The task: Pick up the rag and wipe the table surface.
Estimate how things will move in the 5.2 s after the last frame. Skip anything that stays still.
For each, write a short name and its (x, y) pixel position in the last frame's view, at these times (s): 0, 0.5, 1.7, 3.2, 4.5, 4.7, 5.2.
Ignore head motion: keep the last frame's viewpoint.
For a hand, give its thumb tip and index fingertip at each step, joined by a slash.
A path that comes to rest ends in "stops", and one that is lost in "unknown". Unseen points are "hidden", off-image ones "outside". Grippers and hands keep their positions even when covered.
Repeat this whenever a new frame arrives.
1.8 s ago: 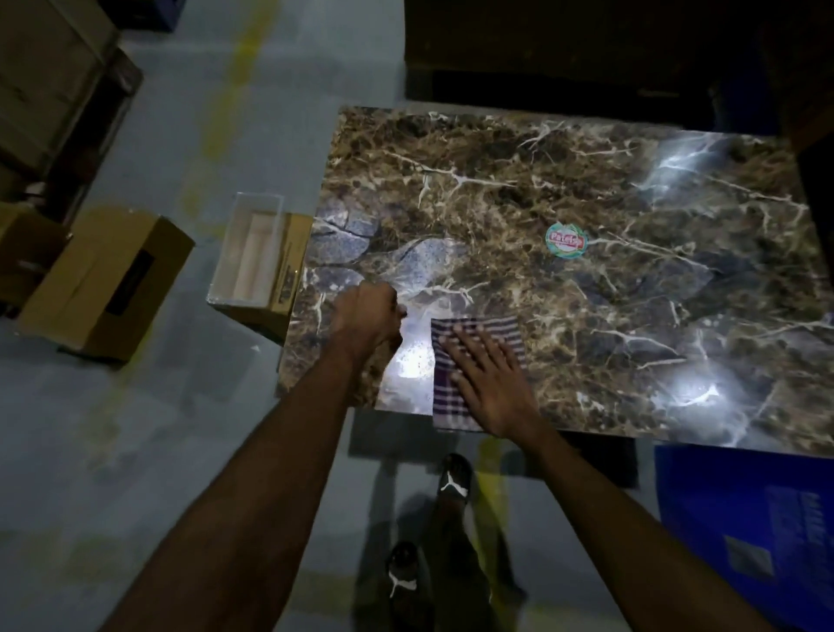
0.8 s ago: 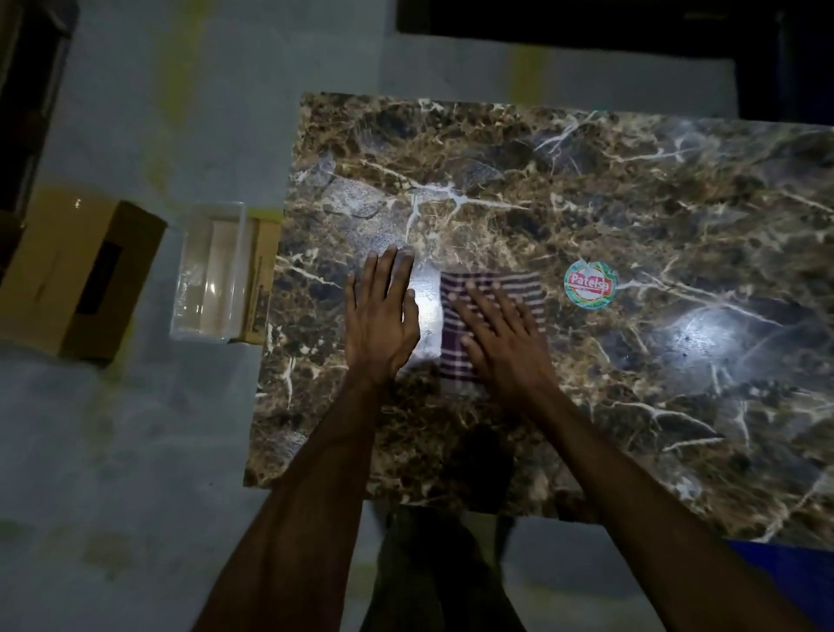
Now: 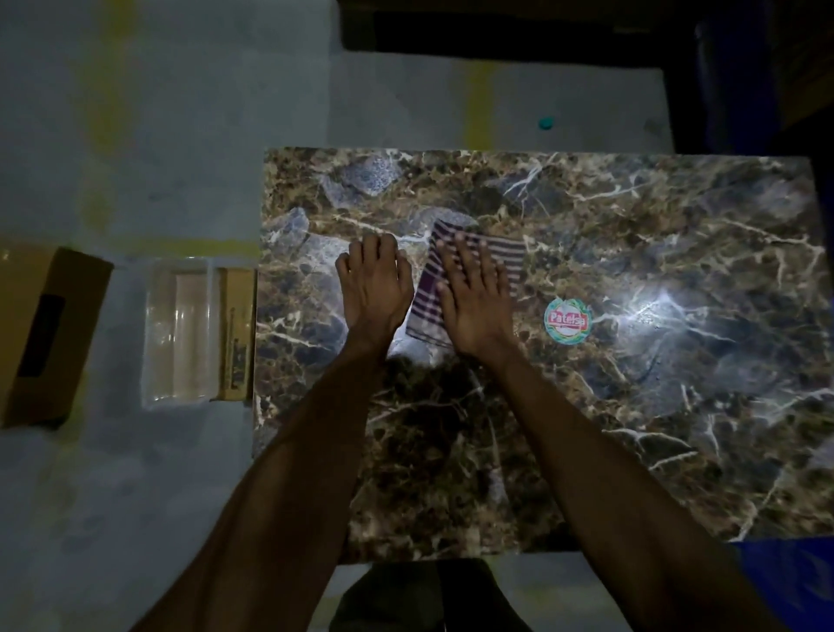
purple and white checked rag: (467, 287) (494, 250) (468, 245) (474, 194) (533, 223) (492, 241) (509, 274)
left hand: (393, 257)/(383, 252) (399, 254)/(396, 221) (400, 255)/(395, 220) (410, 225)/(406, 192) (420, 228)/(421, 198) (421, 230)/(423, 201) (436, 247)/(442, 225)
right hand: (446, 283)/(450, 244) (472, 244)/(480, 207) (448, 244)/(441, 206) (451, 190)/(450, 153) (515, 214)/(521, 180) (473, 238)/(474, 201) (487, 271)/(491, 235)

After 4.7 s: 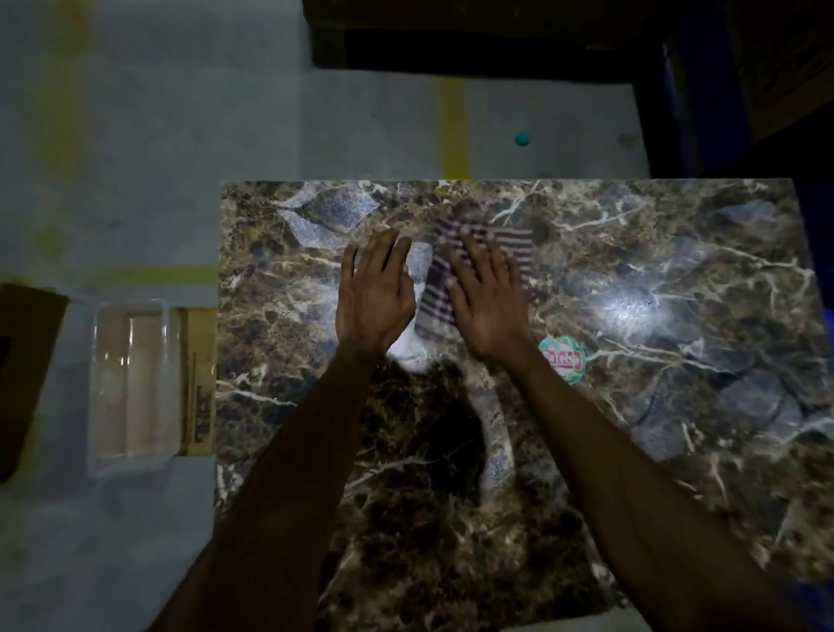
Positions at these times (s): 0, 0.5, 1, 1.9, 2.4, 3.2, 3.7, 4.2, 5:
purple and white checked rag: (477, 279) (496, 314) (510, 366) (565, 524) (557, 579) (483, 585) (480, 566) (482, 553) (443, 538)
left hand: (399, 269)/(400, 237) (416, 287)/(422, 263) (414, 369)/(413, 329) (450, 552)/(443, 506) (456, 614)/(426, 518) (430, 563)/(424, 491) (424, 570)/(424, 497) (402, 608)/(388, 516) (322, 539)/(312, 453)
right hand: (456, 277)/(456, 236) (472, 311)/(476, 272) (488, 364)/(494, 324) (542, 524)/(544, 476) (530, 580)/(529, 528) (458, 596)/(449, 543) (457, 576)/(451, 524) (456, 555)/(450, 505) (421, 545)/(399, 500)

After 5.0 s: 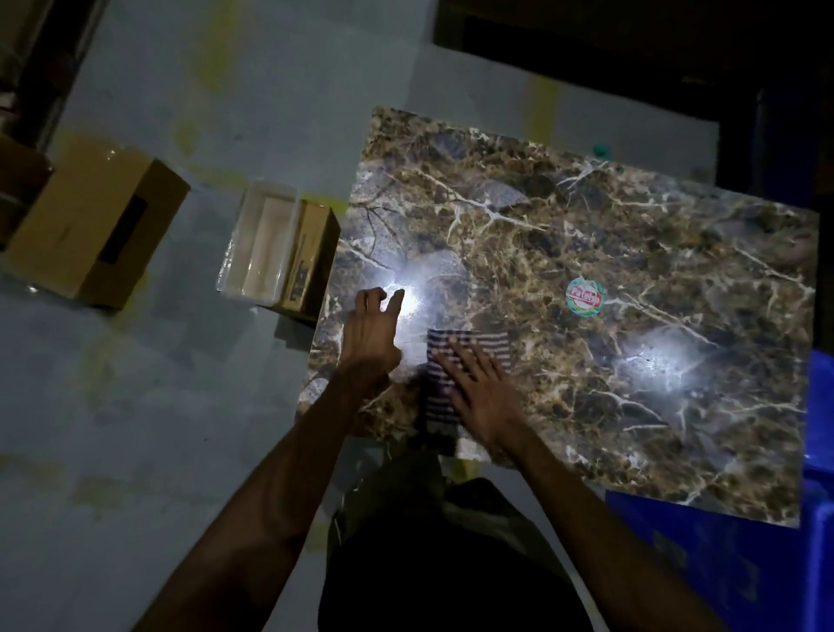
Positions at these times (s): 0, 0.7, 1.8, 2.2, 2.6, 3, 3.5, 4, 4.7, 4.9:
purple and white checked rag: (468, 382) (523, 276) (601, 190) (624, 206) (608, 246) (585, 274) (585, 337) (582, 391) (611, 438) (581, 447)
left hand: (386, 359)/(394, 300) (446, 301)/(425, 249) (541, 272)/(537, 201) (547, 280)/(535, 202) (542, 282)/(530, 203) (543, 282)/(530, 205) (519, 310)/(530, 273) (518, 389)/(530, 344) (517, 453)/(526, 409) (516, 466)/(525, 418)
right hand: (451, 384)/(444, 349) (503, 280)/(496, 250) (582, 186)/(585, 158) (605, 202)/(606, 173) (590, 246)/(580, 220) (566, 273)/(561, 247) (566, 338)/(564, 305) (561, 394)/(556, 358) (593, 438)/(589, 398) (561, 454)/(550, 416)

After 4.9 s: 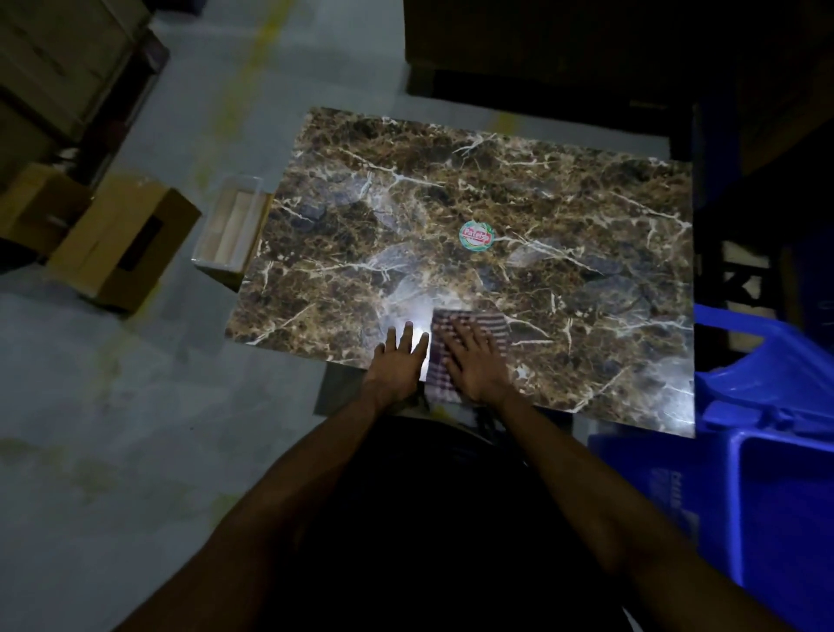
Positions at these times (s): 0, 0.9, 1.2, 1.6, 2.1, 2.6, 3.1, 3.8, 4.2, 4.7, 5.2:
purple and white checked rag: (468, 354) (494, 336) (524, 350) (519, 323) (516, 279) (504, 255) (506, 226) (532, 200) (513, 200) (508, 183) (511, 162)
left hand: (413, 376)/(421, 334) (419, 363)/(422, 333) (437, 339)/(439, 293) (444, 308)/(443, 275) (460, 276)/(453, 252) (462, 234)/(459, 208) (462, 231)/(468, 169) (460, 229)/(471, 170) (457, 225)/(467, 159) (456, 188)/(466, 164) (461, 180)/(478, 147)
right hand: (446, 357)/(443, 331) (475, 333)/(478, 306) (506, 343)/(505, 315) (499, 327)/(494, 299) (498, 287)/(490, 260) (488, 260)/(480, 236) (490, 231)/(483, 209) (516, 200)/(519, 179) (496, 203)/(501, 180) (490, 183)/(494, 160) (494, 159)/(499, 140)

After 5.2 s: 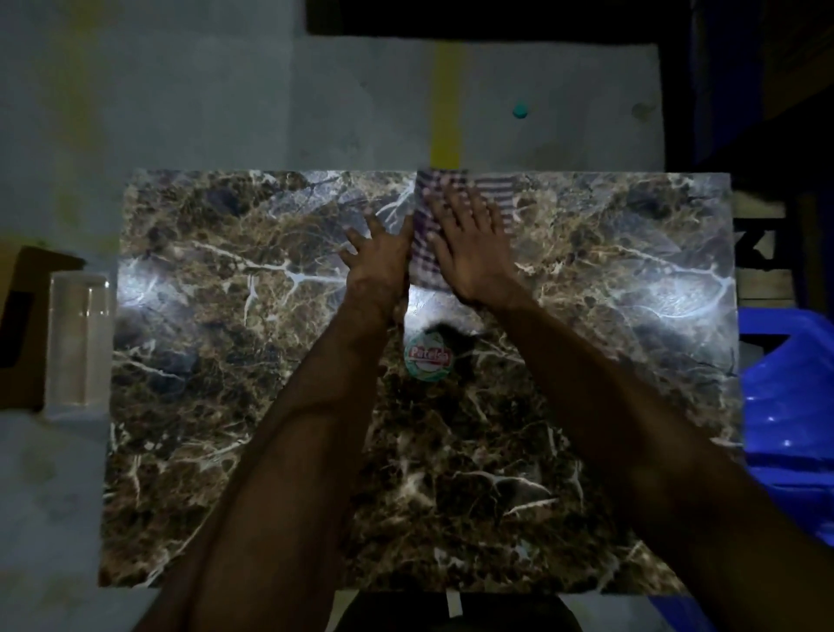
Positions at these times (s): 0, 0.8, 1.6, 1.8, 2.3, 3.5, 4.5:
purple and white checked rag: (463, 231) (534, 256) (530, 281) (537, 347) (520, 393) (528, 537) (495, 505)
left hand: (391, 265)/(408, 206) (394, 289)/(431, 232) (435, 351)/(429, 297) (445, 381)/(444, 331) (448, 430)/(445, 378) (431, 572)/(440, 506) (388, 505)/(384, 462)
right hand: (435, 232)/(437, 194) (511, 260)/(511, 219) (505, 274)/(508, 235) (510, 356)/(504, 315) (496, 405)/(487, 365) (503, 543)/(498, 498) (474, 509)/(462, 471)

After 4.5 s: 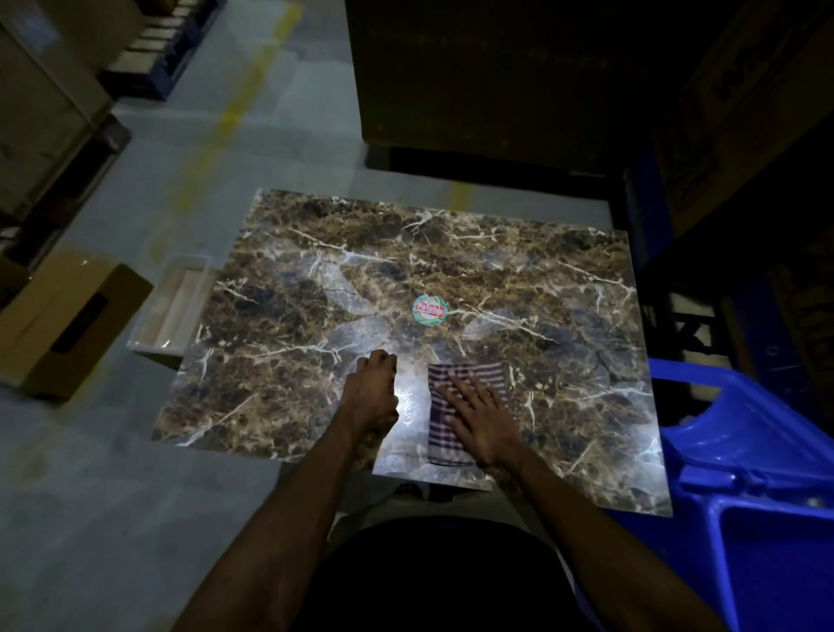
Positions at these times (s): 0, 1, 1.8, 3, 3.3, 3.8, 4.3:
purple and white checked rag: (468, 412) (438, 438) (485, 426) (496, 411) (499, 460) (477, 450) (488, 438)
left hand: (388, 402)/(390, 371) (383, 432)/(395, 352) (375, 416)/(397, 356) (371, 422)/(397, 356) (369, 427)/(397, 356) (375, 431)/(398, 359) (379, 405)/(397, 354)
right hand: (452, 415)/(445, 383) (419, 449)/(414, 416) (465, 425)/(466, 391) (475, 411)/(481, 381) (483, 465)/(481, 430) (460, 454)/(456, 421) (469, 437)/(471, 404)

